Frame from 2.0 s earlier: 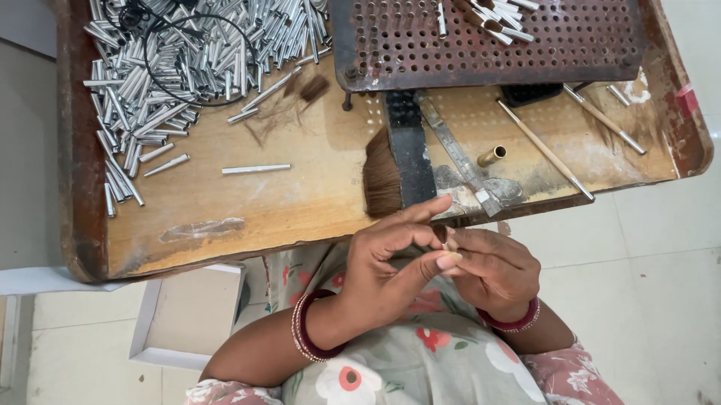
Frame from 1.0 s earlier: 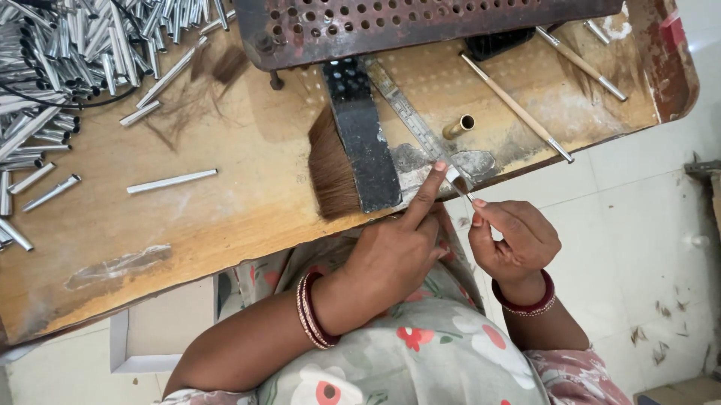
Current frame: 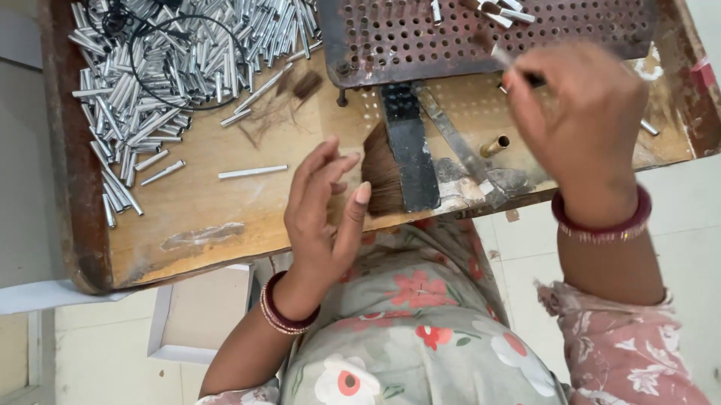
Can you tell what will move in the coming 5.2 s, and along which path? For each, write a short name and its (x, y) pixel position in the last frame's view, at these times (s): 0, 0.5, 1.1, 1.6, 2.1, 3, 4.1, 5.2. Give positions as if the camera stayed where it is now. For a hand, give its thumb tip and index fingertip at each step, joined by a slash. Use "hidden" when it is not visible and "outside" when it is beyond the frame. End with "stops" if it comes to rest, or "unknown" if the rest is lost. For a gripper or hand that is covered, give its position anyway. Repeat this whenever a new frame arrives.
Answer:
small brass tube: (495, 146) (495, 146) (495, 146) (495, 146) (495, 146) hidden (519, 150) (501, 155)
small tuft of brown bristles: hidden hidden (377, 203) (421, 196) (452, 224) (511, 156) hidden (503, 151)
left hand: (372, 191)/(357, 157) (398, 225)/(361, 156) (365, 220)/(359, 191) (379, 215)/(371, 199) (436, 222)/(432, 228) (493, 163)/(520, 96) (393, 171)/(382, 185) (361, 172)/(350, 165)
right hand: (517, 79)/(522, 73) (428, 210)/(435, 195) (389, 200)/(396, 197) (427, 198)/(434, 195) (438, 232)/(447, 208) (523, 144)/(527, 148) (489, 153)/(509, 139) (492, 159)/(512, 140)

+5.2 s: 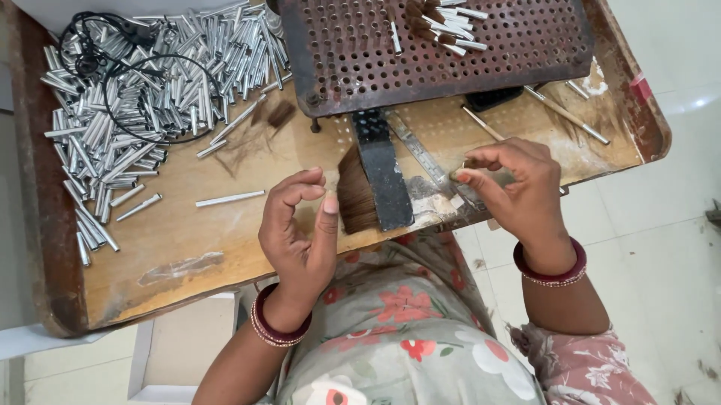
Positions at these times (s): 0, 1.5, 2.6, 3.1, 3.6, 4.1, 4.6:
silver metal ferrule: (139, 207) (139, 207) (411, 248) (411, 251) (406, 251) (399, 254) (421, 213)
small brass tube: (462, 172) (447, 172) stops
small tuft of brown bristles: (464, 168) (437, 232) (431, 246) (425, 250) (423, 247) hidden hidden
left hand: (330, 198)/(319, 192) (362, 223)/(365, 216) (381, 255)/(394, 240) (388, 255)/(393, 243) (385, 254)/(384, 245) (392, 260)/(386, 250) (352, 223)/(351, 202)
right hand: (456, 176)/(472, 157) (447, 232)/(453, 224) (449, 243)/(440, 235) (432, 244)/(439, 238) (437, 263)/(440, 225) (431, 321)/(422, 234) (436, 226)/(442, 212)

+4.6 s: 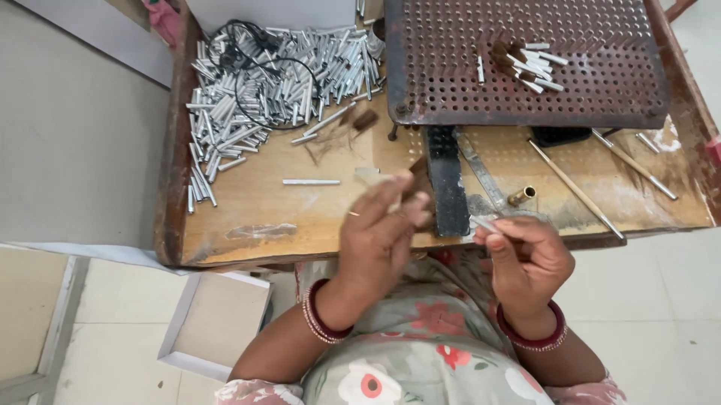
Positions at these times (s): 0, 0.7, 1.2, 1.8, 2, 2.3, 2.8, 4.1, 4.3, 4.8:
silver metal ferrule: (486, 226) (406, 202) (412, 214) (464, 255) (474, 263) (469, 268) (472, 265) (553, 142) (536, 126) (493, 89)
wooden stick with metal tip: (577, 189) (521, 220) (480, 243) (560, 174) stops
left hand: (425, 220)/(430, 200) (408, 208)/(410, 200) (412, 220)/(411, 213) (460, 259)/(463, 249) (463, 261)/(465, 247) (447, 250)/(452, 252) (472, 270)/(469, 264) (426, 206)/(427, 189) (418, 229)/(414, 169) (432, 244)/(404, 172)
right hand: (500, 239)/(507, 229) (562, 217)/(569, 217) (486, 246)/(497, 242) (478, 258)/(488, 239) (474, 269)/(483, 256) (473, 276)/(482, 265) (468, 284)/(478, 274) (567, 147)/(569, 144) (529, 133)/(539, 121) (499, 210)/(459, 157)

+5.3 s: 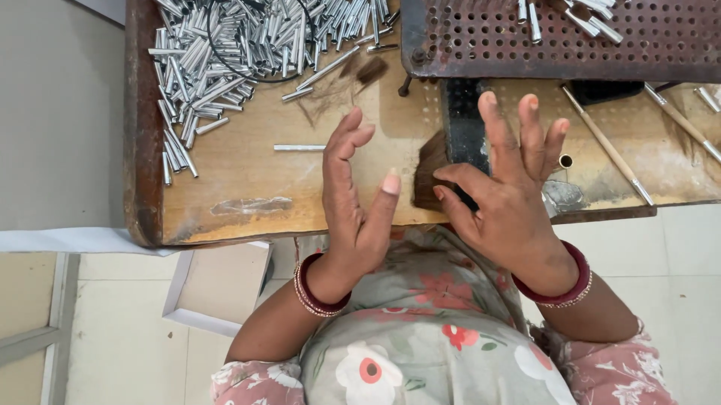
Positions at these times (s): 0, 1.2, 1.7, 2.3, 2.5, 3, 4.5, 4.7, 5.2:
small brass tube: (562, 163) (562, 163) (562, 163) (575, 157) (580, 155) (575, 168) (561, 156) stops
small tuft of brown bristles: hidden (484, 210) (585, 167) (576, 169) hidden hidden (575, 162) (557, 203) (543, 226)
left hand: (388, 180)/(365, 133) (486, 205)/(476, 212) (490, 174)/(475, 160) (550, 172)/(599, 106) (547, 171)/(601, 97) (450, 176)/(441, 138) (468, 194)/(461, 175) (522, 208)/(522, 179) (527, 218)/(520, 222)
right hand: (438, 187)/(441, 177) (491, 211)/(501, 205) (600, 174)/(593, 176) (587, 159)/(589, 160) (562, 179)/(584, 142) (548, 174)/(575, 152) (581, 162)/(581, 166) (599, 199)/(578, 198) (538, 240)/(540, 203)

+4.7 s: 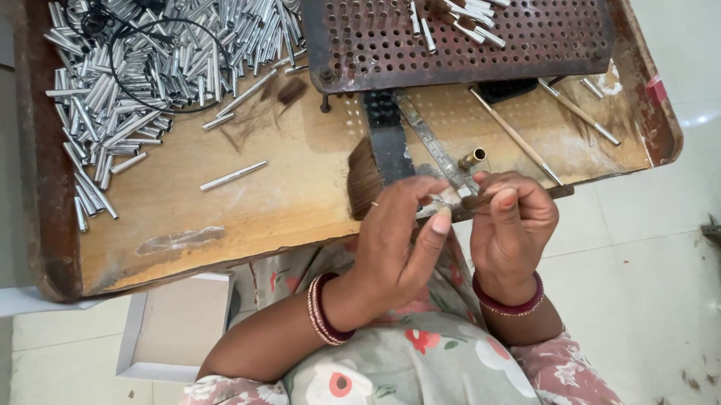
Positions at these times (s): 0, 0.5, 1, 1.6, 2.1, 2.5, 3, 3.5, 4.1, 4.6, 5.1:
silver metal ferrule: (217, 121) (217, 121) (217, 121) (322, 134) (434, 231) (435, 235) (434, 243) (426, 238) (425, 242) (360, 201) (366, 200)
wooden stick with metal tip: (516, 136) (516, 136) (516, 136) (516, 136) (516, 136) (516, 136) (516, 136) (516, 136) (516, 136) (511, 158) (438, 230)
small tuft of brown bristles: (477, 202) (464, 227) (465, 217) (465, 209) (459, 228) (452, 235) (451, 246) (450, 239) hidden hidden hidden
left hand: (441, 214)/(437, 187) (447, 222)/(444, 227) (339, 174)/(343, 155) (300, 153)/(320, 118) (426, 239)/(424, 227) (420, 235)/(417, 225) (419, 243)/(417, 233) (412, 240)/(412, 233) (421, 251)/(419, 236) (360, 208)/(361, 199) (371, 209)/(370, 202)
right hand: (508, 194)/(494, 195) (462, 241)/(461, 205) (478, 219)/(485, 209) (481, 207)/(483, 198) (481, 224)/(472, 215) (468, 232)/(462, 224) (444, 251)/(460, 234) (451, 246)/(461, 220) (446, 264)/(454, 228) (506, 165)/(519, 167) (446, 227)/(458, 223)

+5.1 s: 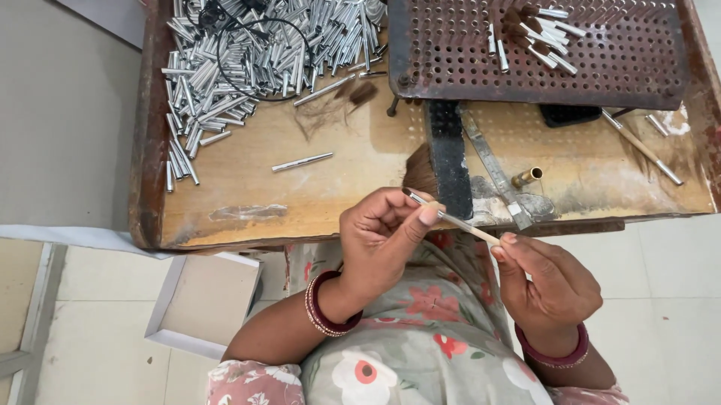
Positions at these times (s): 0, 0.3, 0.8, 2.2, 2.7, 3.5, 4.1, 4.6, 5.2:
silver metal ferrule: (424, 204) (424, 210) (484, 261) (490, 260) (529, 248) hidden hidden hidden hidden
wooden stick with metal tip: (493, 241) (552, 188) (577, 172) stops
small tuft of brown bristles: hidden hidden hidden hidden hidden hidden hidden (422, 216) (469, 234)
left hand: (428, 213)/(427, 206) (430, 219)/(425, 215) (473, 262)/(473, 245) (493, 270)/(492, 272) (495, 299)/(486, 272) (444, 230)/(429, 178) (397, 226)/(377, 172) (422, 229)/(419, 207) (460, 228)/(451, 227)
right hand: (497, 242)/(510, 239) (549, 193)/(557, 192) (481, 271)/(490, 252) (482, 292)/(500, 271) (541, 262)/(540, 251) (566, 139)/(579, 116) (437, 221)/(446, 206) (432, 212)/(439, 213) (475, 236)/(488, 232)

